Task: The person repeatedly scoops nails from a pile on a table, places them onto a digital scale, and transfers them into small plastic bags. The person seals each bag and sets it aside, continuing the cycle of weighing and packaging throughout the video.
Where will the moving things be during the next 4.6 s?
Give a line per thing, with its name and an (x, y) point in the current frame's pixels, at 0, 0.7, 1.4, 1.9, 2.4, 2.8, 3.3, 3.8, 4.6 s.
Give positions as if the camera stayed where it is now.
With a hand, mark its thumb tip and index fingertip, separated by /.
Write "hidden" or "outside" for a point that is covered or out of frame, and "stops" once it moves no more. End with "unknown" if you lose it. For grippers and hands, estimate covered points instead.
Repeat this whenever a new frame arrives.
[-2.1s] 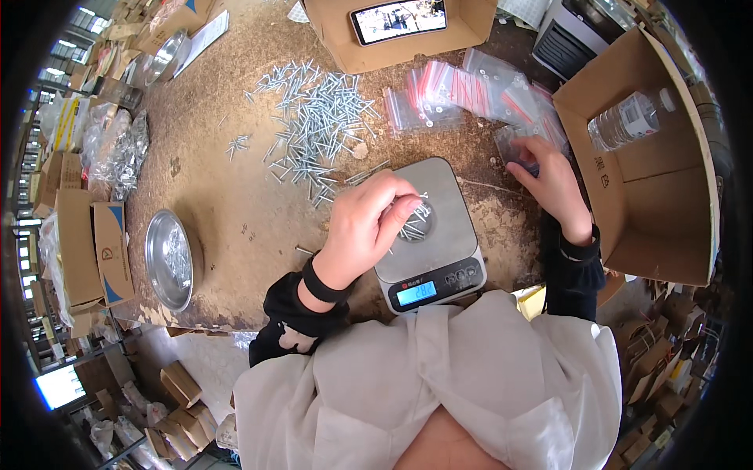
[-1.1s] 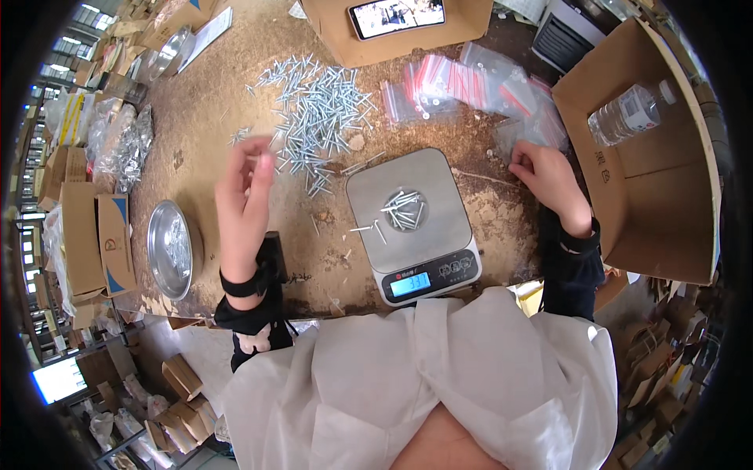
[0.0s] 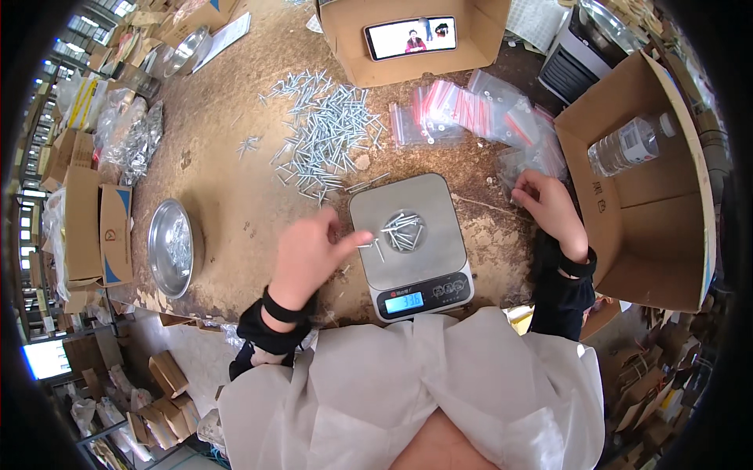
small translucent plastic cup: (405, 231) (405, 231) (405, 231) (405, 231) (405, 231) (405, 231) (405, 231) (405, 231) (422, 269)
small clear zip bag: (520, 168) (519, 171) (488, 282) (462, 287) (415, 313) (393, 320) (391, 313) (339, 239) (404, 255)
bunch of silver nails: (402, 231) (402, 231) (402, 231) (402, 231) (402, 231) (402, 231) (402, 231) (402, 231) (410, 265)
left hand: (363, 233)/(335, 234) (378, 229)/(355, 242) (436, 306)/(433, 230) (424, 303)/(422, 292) (415, 319)/(402, 309) (409, 307)/(391, 312) (382, 322)/(382, 285) (359, 254)/(333, 189) (410, 269)/(423, 228)
right hand: (515, 194)/(522, 191) (516, 194)/(523, 192) (504, 297)/(504, 286) (508, 308)/(514, 295) (423, 318)/(402, 301) (414, 331)/(381, 325) (421, 327)/(409, 320) (428, 260)/(430, 217) (412, 289)/(391, 202)

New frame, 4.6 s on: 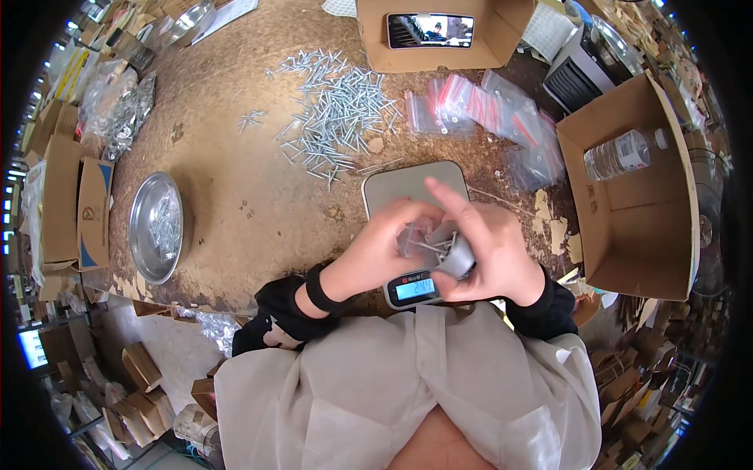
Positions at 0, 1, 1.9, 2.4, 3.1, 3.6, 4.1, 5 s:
small translucent plastic cup: (453, 250) (472, 237) (454, 215) (461, 210) (461, 210) (461, 210) (461, 210) (448, 220)
small clear zip bag: (418, 241) (429, 247) (410, 239) (409, 258) (410, 271) (409, 275) (384, 280) (164, 225)
bunch of silver nails: (439, 247) (430, 248) (413, 239) (415, 258) hidden hidden (383, 281) (163, 238)
left hand: (423, 255)/(439, 214) (449, 276)/(449, 246) (402, 237)/(430, 227) (426, 283)/(422, 236) (416, 285)/(411, 283) (414, 293)/(412, 286) (363, 287)/(356, 285) (267, 187)/(247, 165)
right hand: (434, 272)/(428, 181) (480, 233)/(443, 181) (452, 251)/(449, 191) (434, 277)/(442, 263) (428, 282)/(437, 277) (426, 286)/(436, 283) (432, 297)/(443, 299) (452, 245)/(442, 184)

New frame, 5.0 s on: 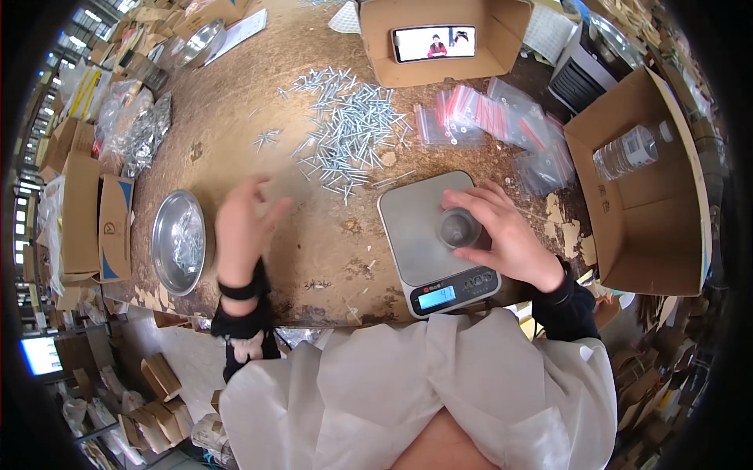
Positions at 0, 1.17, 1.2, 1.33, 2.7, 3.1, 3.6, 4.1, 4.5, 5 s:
small translucent plastic cup: (458, 228) (349, 163) (351, 163) (352, 161) (440, 228) stops
small clear zip bag: hidden hidden hidden hidden hidden (528, 168) (529, 167) (521, 179) (495, 250) (459, 267)
bunch of silver nails: hidden (340, 164) (340, 162) (346, 163) (438, 228) stops
left hand: (284, 204)/(264, 183) (340, 170)/(338, 153) (338, 169)/(335, 151) (320, 172)/(309, 155) (325, 187)/(320, 174) (340, 220)/(323, 203) (316, 207)/(318, 185) (426, 228)/(428, 183) (441, 269)/(444, 259) (443, 295)/(435, 287)
right hand: (464, 252)/(450, 194) (354, 188)/(339, 155) (354, 187)/(340, 153) (357, 183)/(348, 147) (460, 243)/(440, 181) (524, 180)/(537, 177) (527, 182)/(533, 176) (539, 186)/(537, 189) (524, 245)/(533, 242) (454, 279)/(452, 273)

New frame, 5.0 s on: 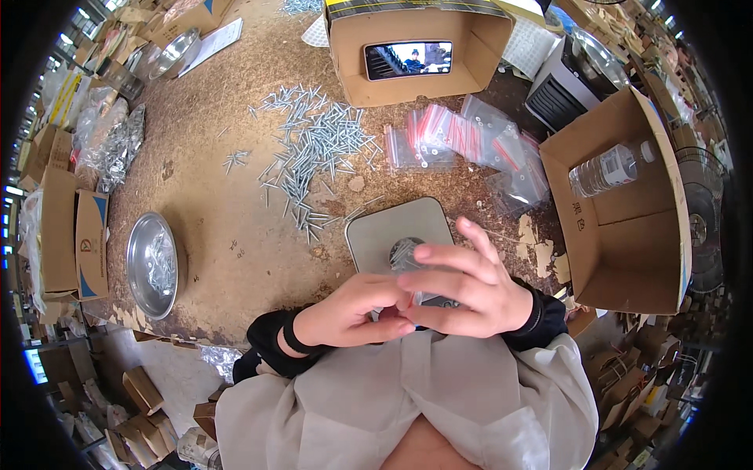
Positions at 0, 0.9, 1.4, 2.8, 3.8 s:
small translucent plastic cup: (407, 255) (412, 259) (415, 261) hidden (420, 247)
small clear zip bag: (426, 302) (367, 294) (376, 256) (390, 309) (409, 318)
bunch of silver nails: (405, 255) (409, 258) (412, 261) (390, 311) hidden
left hand: (411, 328)/(403, 320) (395, 324)/(399, 264) (378, 260)/(381, 243) (404, 333)/(419, 278) (405, 327)/(401, 324)
right hand: (421, 314)/(419, 308) (407, 317)/(387, 301) (418, 286)/(398, 215) (399, 320)/(401, 296) (410, 324)/(419, 324)

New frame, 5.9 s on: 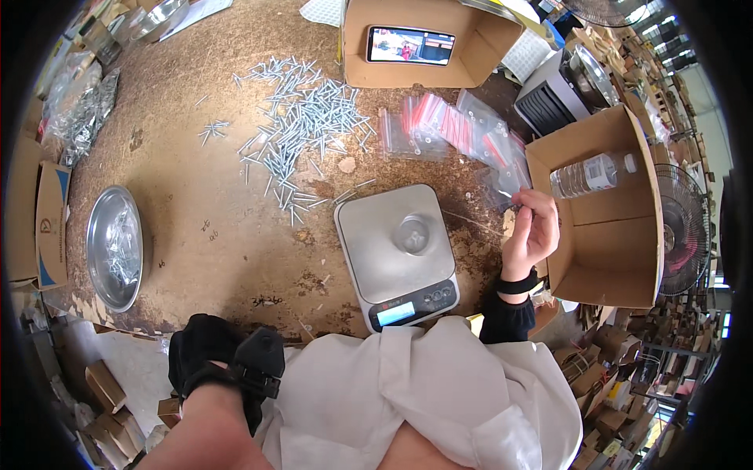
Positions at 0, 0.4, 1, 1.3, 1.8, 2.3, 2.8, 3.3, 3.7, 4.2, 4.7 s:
right hand: (525, 206)/(523, 199) (509, 201)/(507, 197) (456, 236)/(454, 230) (447, 253)/(447, 231) (451, 250)/(452, 208) (448, 254)/(444, 219) (449, 249)/(444, 220) (444, 249)/(442, 224) (445, 250)/(446, 228) stops

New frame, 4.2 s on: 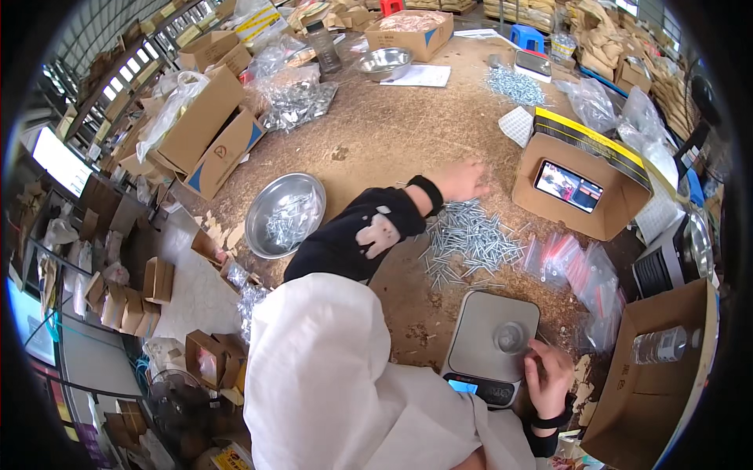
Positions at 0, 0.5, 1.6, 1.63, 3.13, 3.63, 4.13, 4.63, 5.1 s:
small translucent plastic cup: (509, 337) (509, 337) (509, 337) (509, 337) (500, 331) (500, 339) (494, 337) stops
bunch of silver nails: hidden hidden hidden hidden (494, 291) (497, 334) stops
left hand: (492, 191)/(480, 176) (422, 214)/(411, 190) (448, 223)/(455, 208) (448, 222)/(456, 207) (494, 306)/(500, 297) (490, 337)/(488, 325) (445, 247)/(439, 227) (446, 242)/(444, 231) (475, 246)/(471, 240)
right hand: (529, 361)/(534, 345) (526, 359)/(531, 344) (526, 353)/(530, 343) (526, 352)/(531, 343) (487, 354)/(511, 310) (486, 354)/(507, 319) (577, 337)/(594, 330) (581, 343)/(587, 348) (584, 342)/(587, 348)

